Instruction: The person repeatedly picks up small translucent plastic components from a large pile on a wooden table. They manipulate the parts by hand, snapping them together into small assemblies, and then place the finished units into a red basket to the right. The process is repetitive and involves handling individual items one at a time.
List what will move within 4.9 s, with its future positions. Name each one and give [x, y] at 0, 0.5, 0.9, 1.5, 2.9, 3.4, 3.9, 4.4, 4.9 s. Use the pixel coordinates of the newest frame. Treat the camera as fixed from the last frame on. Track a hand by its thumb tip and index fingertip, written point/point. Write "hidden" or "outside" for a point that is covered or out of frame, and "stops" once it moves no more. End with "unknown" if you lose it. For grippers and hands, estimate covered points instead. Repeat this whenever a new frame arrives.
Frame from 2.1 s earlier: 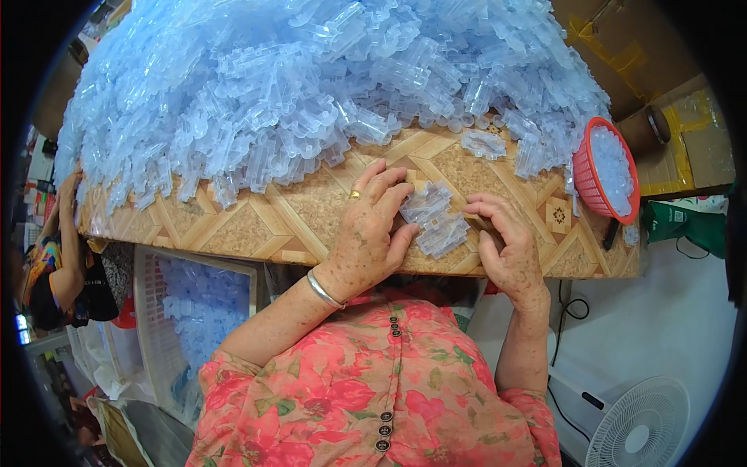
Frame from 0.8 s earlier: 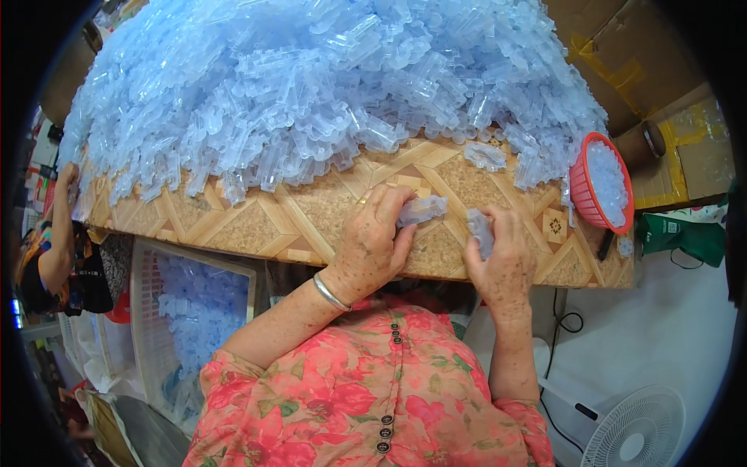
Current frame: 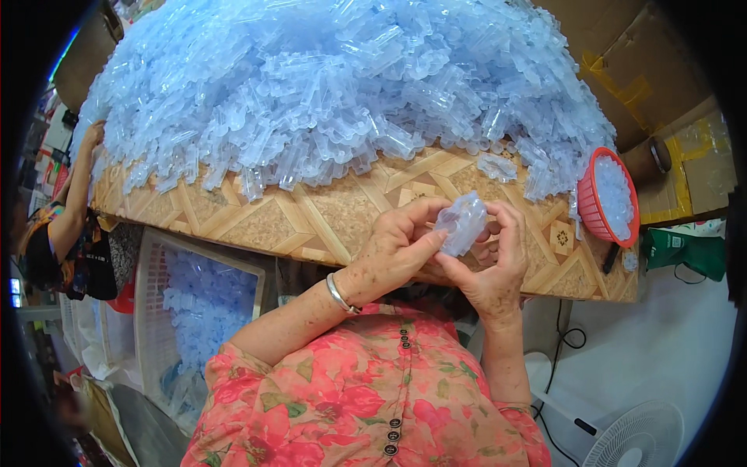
translucent plastic shell half: [455, 222] [454, 233] [457, 236] [456, 242] [445, 232] stops
translucent plastic shell half: [468, 225] [461, 235] [463, 238] [461, 244] hidden hidden hidden hidden hidden
small round translucent cap: hidden hidden hidden hidden hidden hidden [473, 182] [458, 204] [440, 231]
left hand: [441, 233]/[454, 206] [438, 230]/[454, 204] [439, 238]/[457, 206] [442, 244]/[461, 213] [432, 245]/[434, 215] [434, 247]/[435, 214] [434, 248]/[434, 215] stops
right hand: [437, 252]/[484, 204] [431, 270]/[474, 205] [432, 269]/[477, 203] [431, 273]/[474, 211] [450, 245]/[457, 218] [475, 157]/[483, 148] [475, 184]/[481, 175] [446, 242]/[452, 222] [445, 243]/[453, 223]

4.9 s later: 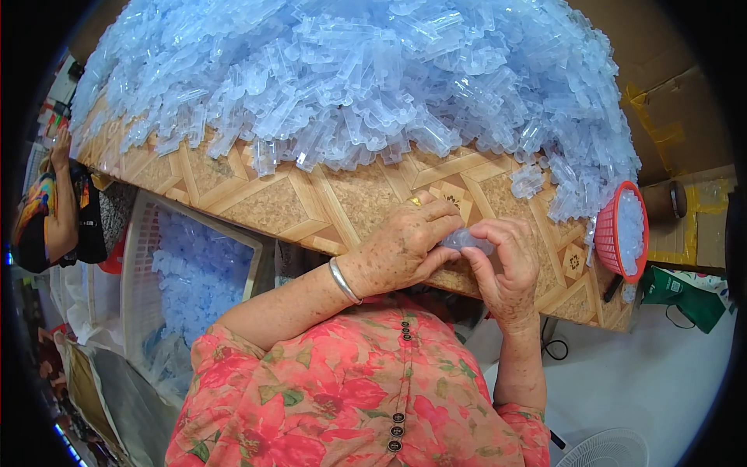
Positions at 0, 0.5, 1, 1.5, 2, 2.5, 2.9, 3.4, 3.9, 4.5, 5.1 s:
translucent plastic shell half: [465, 241] [469, 239] [466, 238] [469, 244] [421, 236] hidden hidden hidden hidden hidden hidden
translucent plastic shell half: hidden hidden hidden hidden hidden hidden [486, 163] [468, 233] [460, 244] [453, 242] [454, 220]
translucent plastic shell half: hidden hidden hidden hidden hidden hidden [454, 149] [453, 167] [453, 167] [499, 215] [480, 255]
left hand: [452, 255]/[461, 224] [453, 250]/[466, 218] [474, 243]/[477, 228] [463, 243]/[476, 232] [407, 235]/[422, 216] [208, 260]/[195, 228] [405, 238]/[418, 180] [445, 253]/[473, 200] [443, 256]/[467, 212] [447, 259]/[455, 216] [440, 233]/[447, 197]
right hand: [464, 249]/[478, 232] [463, 247]/[478, 224] [474, 237]/[472, 229] [466, 238]/[468, 236] [479, 231]/[475, 221] [431, 153]/[451, 118] [483, 187]/[490, 165] [501, 231]/[483, 232] [479, 221]/[478, 199] [485, 227]/[500, 214] [469, 276]/[477, 256]

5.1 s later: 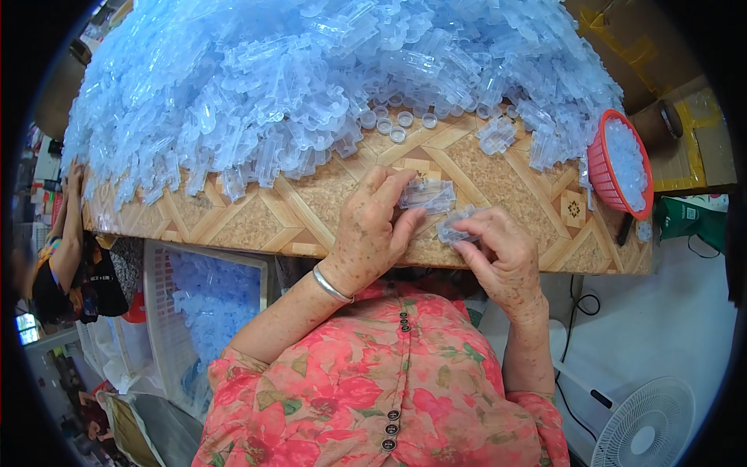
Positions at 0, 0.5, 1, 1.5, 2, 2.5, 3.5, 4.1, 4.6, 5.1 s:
translucent plastic shell half: [427, 196] [428, 193] [431, 191] [432, 189] [432, 187] [437, 194] [454, 211] [461, 216] stops
translucent plastic shell half: [460, 225] [461, 225] [455, 220] [453, 221] [467, 221] [492, 215] [471, 215] [467, 221] stops
left hand: [417, 212]/[413, 174] [410, 209]/[414, 175] [412, 207]/[417, 176] [415, 209]/[419, 172] [417, 209]/[417, 170] [423, 209]/[420, 178] [444, 232]/[460, 183] [441, 219]/[456, 181] [440, 227]/[458, 186] [450, 240]/[462, 181]
right hand: [458, 249]/[460, 227] [468, 243]/[489, 208] [459, 238]/[482, 204] [462, 240]/[481, 213] [472, 239]/[491, 217] [483, 240]/[502, 214] [438, 246]/[488, 182] [436, 254]/[485, 187] [434, 257]/[482, 192] [429, 253]/[484, 193]

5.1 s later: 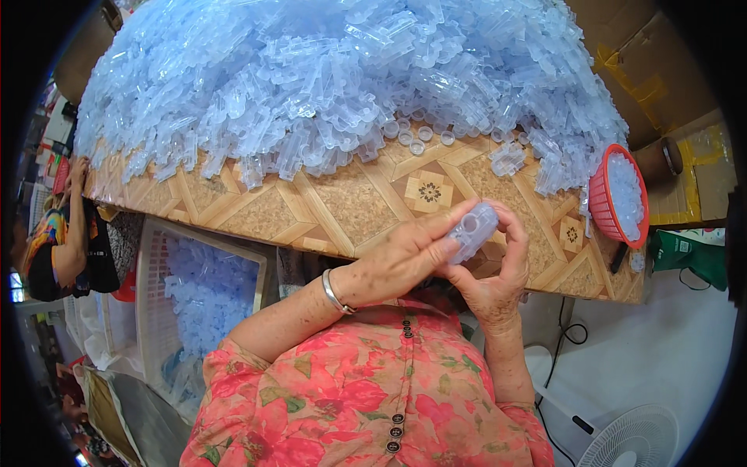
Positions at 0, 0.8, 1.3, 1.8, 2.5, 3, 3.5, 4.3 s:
translucent plastic shell half: [470, 231] [464, 231] [462, 233] [466, 235] [459, 222] [446, 224] [447, 208] [476, 243]
translucent plastic shell half: [474, 235] [470, 235] [467, 236] [470, 238] [460, 225] [447, 226] [448, 210] [476, 244]
left hand: [458, 249]/[474, 196] [448, 223]/[469, 206] [450, 228]/[470, 205] [454, 234]/[473, 204] [443, 249]/[457, 206] [435, 238]/[439, 204] [441, 226]/[438, 199] [465, 251]/[479, 212]
right hand: [435, 261]/[492, 209] [435, 255]/[491, 208] [433, 255]/[485, 211] [434, 256]/[488, 214] [447, 251]/[479, 211] [447, 241]/[460, 212] [452, 229]/[480, 188] [430, 259]/[480, 205]

